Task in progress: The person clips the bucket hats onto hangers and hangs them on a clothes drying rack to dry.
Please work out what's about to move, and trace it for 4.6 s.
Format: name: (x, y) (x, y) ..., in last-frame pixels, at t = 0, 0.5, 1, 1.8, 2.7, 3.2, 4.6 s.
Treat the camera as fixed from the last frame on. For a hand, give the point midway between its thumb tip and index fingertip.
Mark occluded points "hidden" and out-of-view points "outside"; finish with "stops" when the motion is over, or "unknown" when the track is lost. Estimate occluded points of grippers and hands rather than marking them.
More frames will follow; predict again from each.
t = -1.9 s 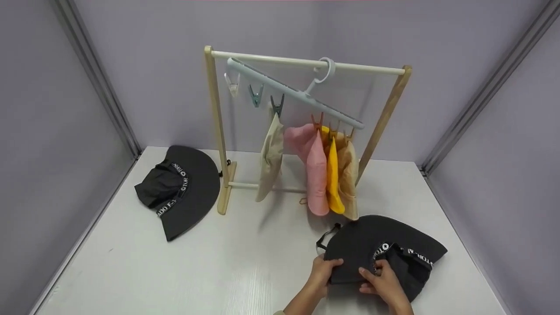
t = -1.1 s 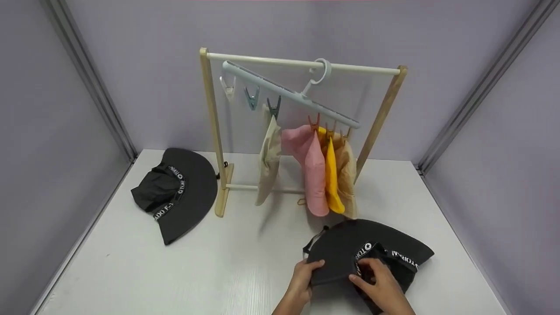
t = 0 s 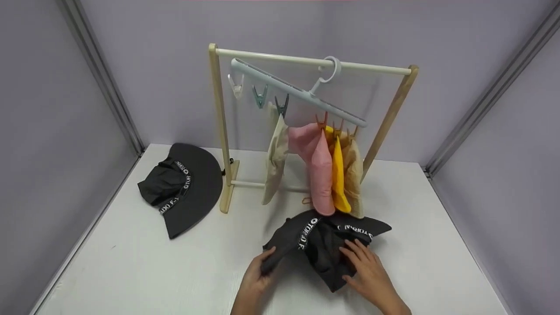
black bucket hat with white lettering: (324, 241) (302, 235) (289, 237) (281, 219) (269, 218) (269, 225) (262, 204)
left hand: (270, 249) (245, 248) (233, 241) (236, 193) (248, 198) (258, 182) (261, 164)
right hand: (340, 265) (335, 241) (315, 234) (313, 205) (293, 225) (292, 256) (264, 230)

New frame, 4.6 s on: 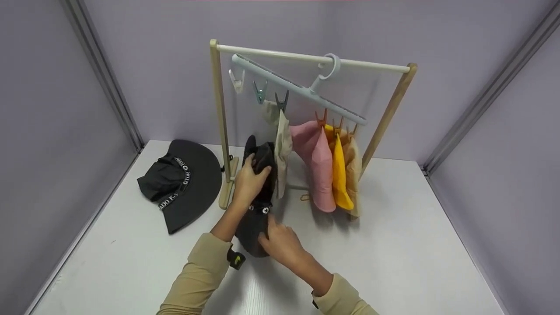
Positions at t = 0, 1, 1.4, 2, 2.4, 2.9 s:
right hand: (263, 224) (270, 144) (258, 99) (255, 94) (256, 92) (261, 103)

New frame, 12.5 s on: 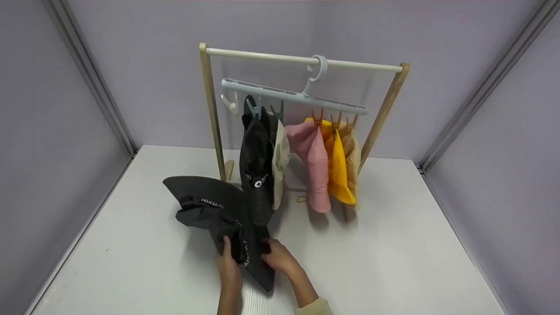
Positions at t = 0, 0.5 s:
black bucket hat with white lettering: (229, 220) (237, 206)
left hand: (225, 234) (240, 227)

